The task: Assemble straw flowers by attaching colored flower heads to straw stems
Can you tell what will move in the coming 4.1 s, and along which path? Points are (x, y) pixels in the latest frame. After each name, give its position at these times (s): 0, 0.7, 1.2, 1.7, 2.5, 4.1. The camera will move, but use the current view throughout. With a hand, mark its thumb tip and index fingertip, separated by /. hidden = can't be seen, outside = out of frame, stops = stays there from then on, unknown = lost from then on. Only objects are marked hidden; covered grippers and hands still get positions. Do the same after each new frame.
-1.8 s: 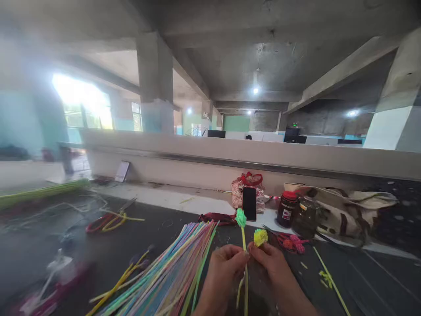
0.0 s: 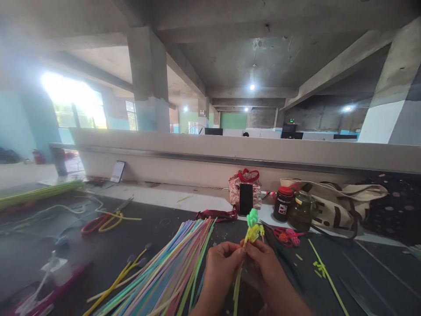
bunch of green and yellow flowers on stems: (247, 241) (244, 240) (242, 242) (252, 245) (259, 251) outside
left hand: (244, 249)/(243, 256) (244, 249)/(243, 259) (243, 245)/(239, 258) (251, 256)/(247, 264) (260, 262)/(255, 273) outside
right hand: (245, 245)/(242, 245) (254, 246)/(249, 242) (278, 253)/(288, 275) (258, 264)/(256, 268) (256, 256)/(256, 259) outside

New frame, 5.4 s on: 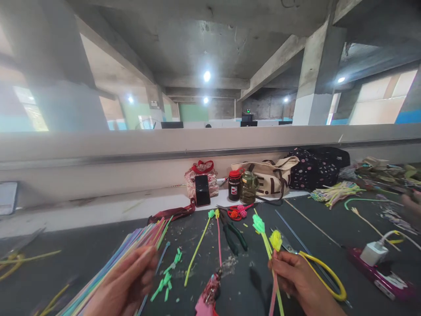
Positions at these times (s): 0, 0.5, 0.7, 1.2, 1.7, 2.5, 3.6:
bunch of green and yellow flowers on stems: (272, 258) (271, 260) (267, 260) (249, 250) (250, 242) (251, 243) (220, 241)
right hand: (270, 261)/(273, 274) (267, 258)/(270, 269) (265, 260)/(270, 272) (246, 246)/(252, 257) (247, 246)/(253, 257) (248, 242)/(252, 254) (211, 227)/(216, 230)

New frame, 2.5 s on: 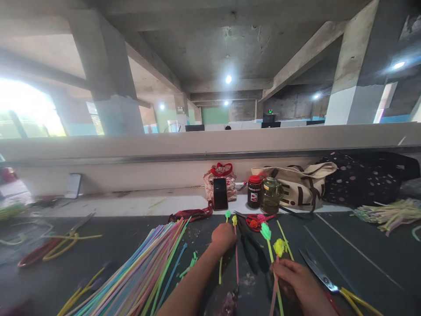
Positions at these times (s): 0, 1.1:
bunch of green and yellow flowers on stems: (274, 263) (238, 253)
left hand: (235, 236)/(232, 235) (199, 236)/(198, 244)
right hand: (271, 262)/(276, 278) (228, 235)/(233, 240)

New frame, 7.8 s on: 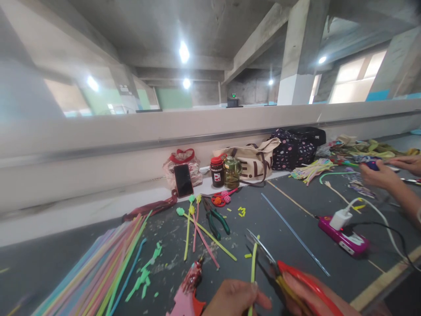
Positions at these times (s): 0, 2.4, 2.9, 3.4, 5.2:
yellow-green stem: (253, 270) (259, 279) (258, 282) (259, 277) (243, 271)
left hand: (259, 282)/(268, 312) (263, 287)/outside (262, 286)/(271, 315) (266, 283)/(273, 308) (247, 268)/(260, 287)

